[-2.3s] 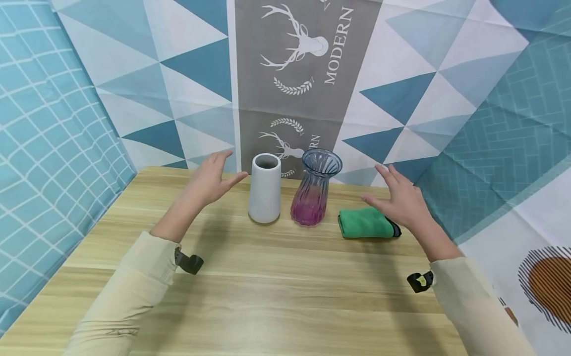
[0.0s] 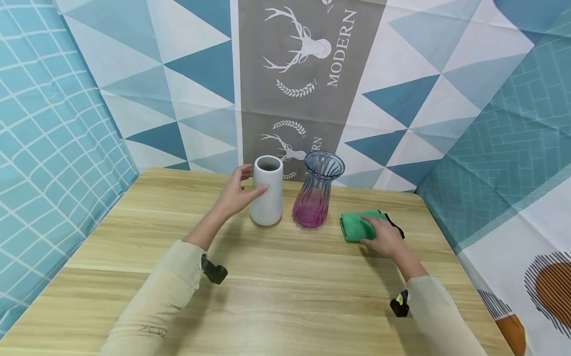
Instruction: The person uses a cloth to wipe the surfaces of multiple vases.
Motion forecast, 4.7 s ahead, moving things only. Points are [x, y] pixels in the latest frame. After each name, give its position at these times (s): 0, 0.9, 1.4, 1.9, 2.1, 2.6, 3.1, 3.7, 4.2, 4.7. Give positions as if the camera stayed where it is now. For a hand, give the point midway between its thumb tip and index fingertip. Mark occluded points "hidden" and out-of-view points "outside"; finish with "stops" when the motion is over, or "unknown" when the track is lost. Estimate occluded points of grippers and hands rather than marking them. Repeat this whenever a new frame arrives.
green cloth: [361, 225] [362, 225] [360, 224] [353, 220] [353, 218] [351, 224] [335, 223] [313, 215] [300, 204] [290, 198]
right hand: [358, 229] [358, 231] [356, 228] [356, 222] [354, 220] [350, 219] [334, 218] [313, 206] [301, 196] [294, 190]

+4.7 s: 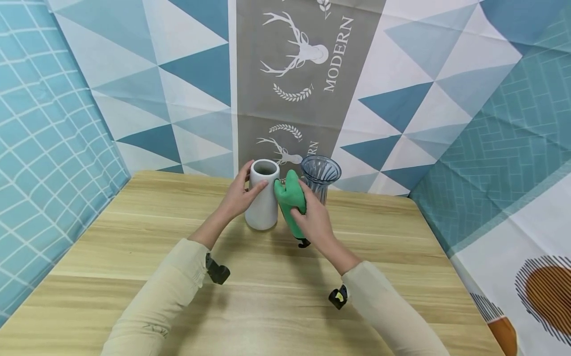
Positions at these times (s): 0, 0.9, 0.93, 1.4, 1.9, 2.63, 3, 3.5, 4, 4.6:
green cloth: [291, 203] [276, 199] [277, 199] [277, 199] [279, 206] [283, 226] [286, 213] [285, 202] [284, 210] [283, 225]
right hand: [291, 194] [272, 190] [271, 189] [271, 187] [274, 192] [276, 213] [282, 198] [281, 187] [276, 197] [276, 212]

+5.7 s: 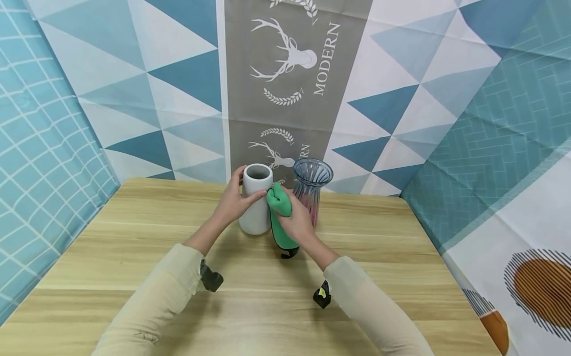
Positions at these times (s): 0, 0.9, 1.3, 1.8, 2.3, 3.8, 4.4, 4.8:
green cloth: [279, 211] [278, 229] [279, 228] [282, 206] [280, 209] [279, 212] [279, 221] [280, 229]
right hand: [272, 198] [269, 218] [272, 215] [276, 194] [274, 195] [272, 199] [270, 208] [271, 216]

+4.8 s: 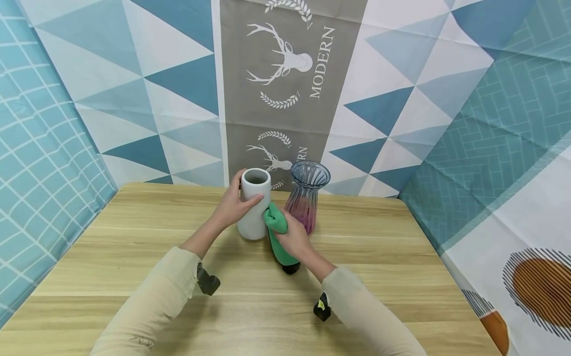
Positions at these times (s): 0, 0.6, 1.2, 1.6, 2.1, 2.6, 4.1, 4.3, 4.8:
green cloth: [277, 231] [280, 230] [283, 218] [282, 210] [278, 213] [277, 225] [281, 206] [280, 209] [279, 215]
right hand: [268, 218] [271, 217] [277, 204] [279, 196] [272, 200] [269, 213] [276, 191] [273, 194] [272, 204]

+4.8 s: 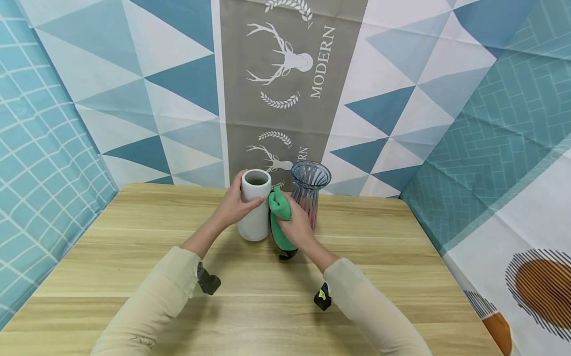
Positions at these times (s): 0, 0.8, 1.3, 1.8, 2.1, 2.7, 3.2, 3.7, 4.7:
green cloth: [279, 216] [282, 233] [286, 224] [285, 207] [283, 208] [281, 227] [283, 236] [289, 241] [284, 210]
right hand: [272, 205] [274, 221] [279, 210] [281, 192] [277, 193] [273, 214] [273, 223] [276, 227] [277, 195]

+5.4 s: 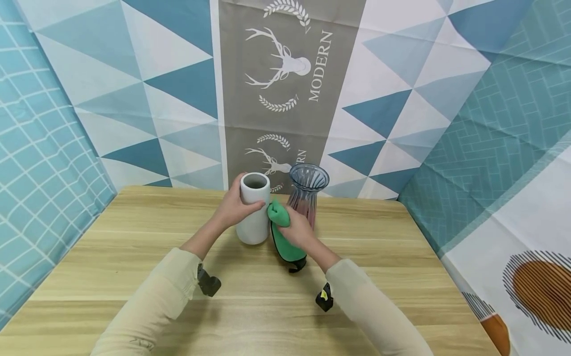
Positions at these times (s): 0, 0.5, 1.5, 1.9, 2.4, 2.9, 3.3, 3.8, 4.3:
green cloth: [280, 227] [282, 242] [285, 213] [281, 214] [282, 234] [283, 233] [286, 225] [285, 214] [280, 218]
right hand: [272, 216] [272, 230] [279, 199] [274, 200] [273, 221] [276, 219] [279, 210] [279, 199] [272, 204]

